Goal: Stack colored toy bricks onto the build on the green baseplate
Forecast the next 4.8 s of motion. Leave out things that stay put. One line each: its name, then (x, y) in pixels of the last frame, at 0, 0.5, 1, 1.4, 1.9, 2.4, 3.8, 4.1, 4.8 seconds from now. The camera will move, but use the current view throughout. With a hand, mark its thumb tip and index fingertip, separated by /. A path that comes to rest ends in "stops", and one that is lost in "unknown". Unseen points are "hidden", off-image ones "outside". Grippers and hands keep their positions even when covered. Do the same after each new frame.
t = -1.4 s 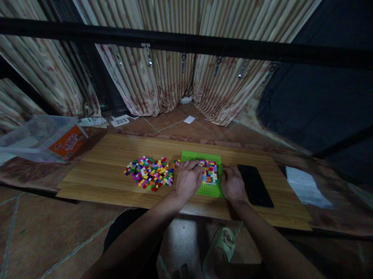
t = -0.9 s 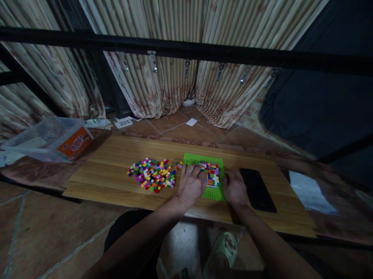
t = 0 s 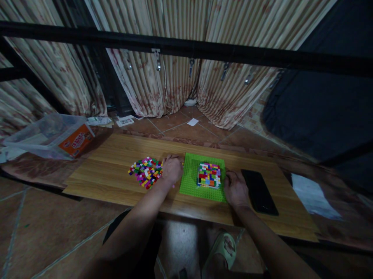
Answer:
left hand: (181, 165)/(183, 164) (180, 167)/(182, 166) (194, 172)/(200, 172) (199, 175)/(203, 173) (202, 175)/(202, 170) (202, 175)/(200, 170) (186, 166)/(190, 166) (199, 171)/(203, 172) (202, 174)/(206, 174)

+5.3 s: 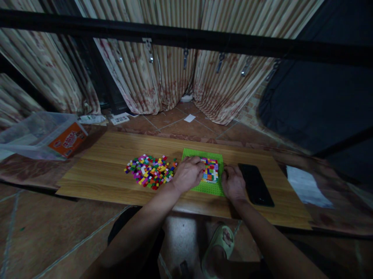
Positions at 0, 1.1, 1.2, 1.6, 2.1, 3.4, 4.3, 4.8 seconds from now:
left hand: (201, 172)/(204, 173) (199, 166)/(199, 164) (199, 167)/(199, 164) (200, 168)/(198, 165) (175, 158)/(180, 156) (197, 167)/(204, 166) (204, 168)/(208, 169) (200, 169)/(202, 164)

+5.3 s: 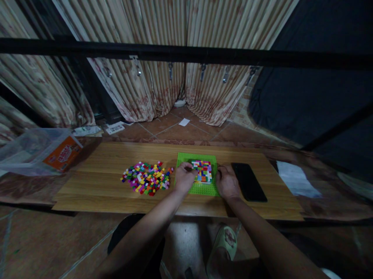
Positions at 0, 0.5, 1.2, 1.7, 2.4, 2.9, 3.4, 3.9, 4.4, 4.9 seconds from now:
pile of loose colored bricks: (147, 177) (147, 177) (147, 177) (147, 177) (149, 182) (157, 188) (155, 182) stops
small red brick: hidden hidden hidden hidden hidden hidden hidden (151, 207) (177, 183) (205, 165)
left hand: (196, 173)/(194, 170) (182, 220)/(184, 216) outside/(143, 276) (138, 267)/(148, 262) (143, 170)/(142, 163) (151, 169)/(155, 166) (128, 169)/(131, 166) (130, 173)/(131, 169) stops
right hand: (219, 173)/(216, 171) (220, 173)/(215, 172) (218, 191)/(217, 184) (219, 197)/(214, 188) (148, 173)/(156, 162) (157, 167)/(156, 166) (166, 188)/(160, 187) (153, 208)/(151, 211) (178, 179)/(175, 182) (208, 167)/(204, 165)

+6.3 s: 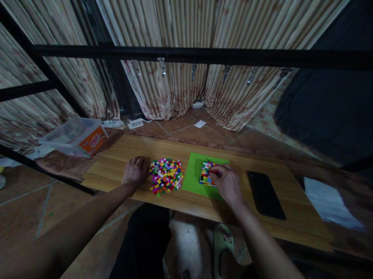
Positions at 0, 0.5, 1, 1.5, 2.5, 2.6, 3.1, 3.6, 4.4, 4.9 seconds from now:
small yellow brick: hidden hidden hidden hidden hidden hidden hidden (174, 186) (197, 169) (210, 173)
right hand: (211, 172)/(209, 171) (212, 165)/(215, 163) (210, 166)/(212, 164) (219, 164)/(216, 161) (169, 192)/(167, 193) (169, 191)/(167, 194) (175, 188)/(173, 192) (176, 188)/(174, 188) (197, 171)/(193, 170) (213, 174)/(209, 174)

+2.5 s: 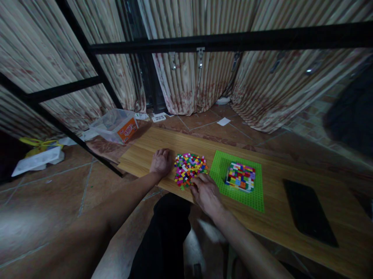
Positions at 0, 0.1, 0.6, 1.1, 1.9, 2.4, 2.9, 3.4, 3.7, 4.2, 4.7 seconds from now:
small yellow brick: hidden hidden hidden (198, 181) (226, 168) (240, 173) (237, 174) (241, 172) stops
right hand: (192, 186)/(190, 186) (192, 185)/(190, 187) (199, 183)/(196, 186) (200, 183)/(197, 183) (226, 169)/(221, 168) (243, 175)/(238, 174) (241, 175)/(234, 177) (244, 174)/(241, 171) (241, 173)/(239, 171) stops

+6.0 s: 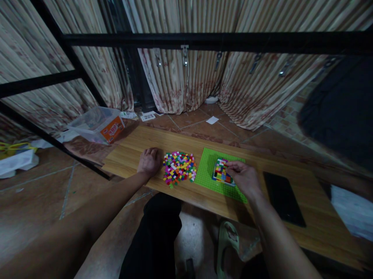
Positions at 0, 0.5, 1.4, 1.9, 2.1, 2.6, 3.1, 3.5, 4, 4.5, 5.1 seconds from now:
small dark green brick: hidden hidden (191, 181) (193, 174) (204, 168) (230, 170) (226, 170) (226, 169) stops
right hand: (225, 168)/(225, 166) (225, 167)/(224, 167) (194, 182)/(188, 184) (194, 176)/(190, 176) (206, 171)/(201, 168) (234, 174)/(228, 170) (229, 172)/(223, 170) (228, 171)/(225, 168) (229, 169)/(227, 167) stops

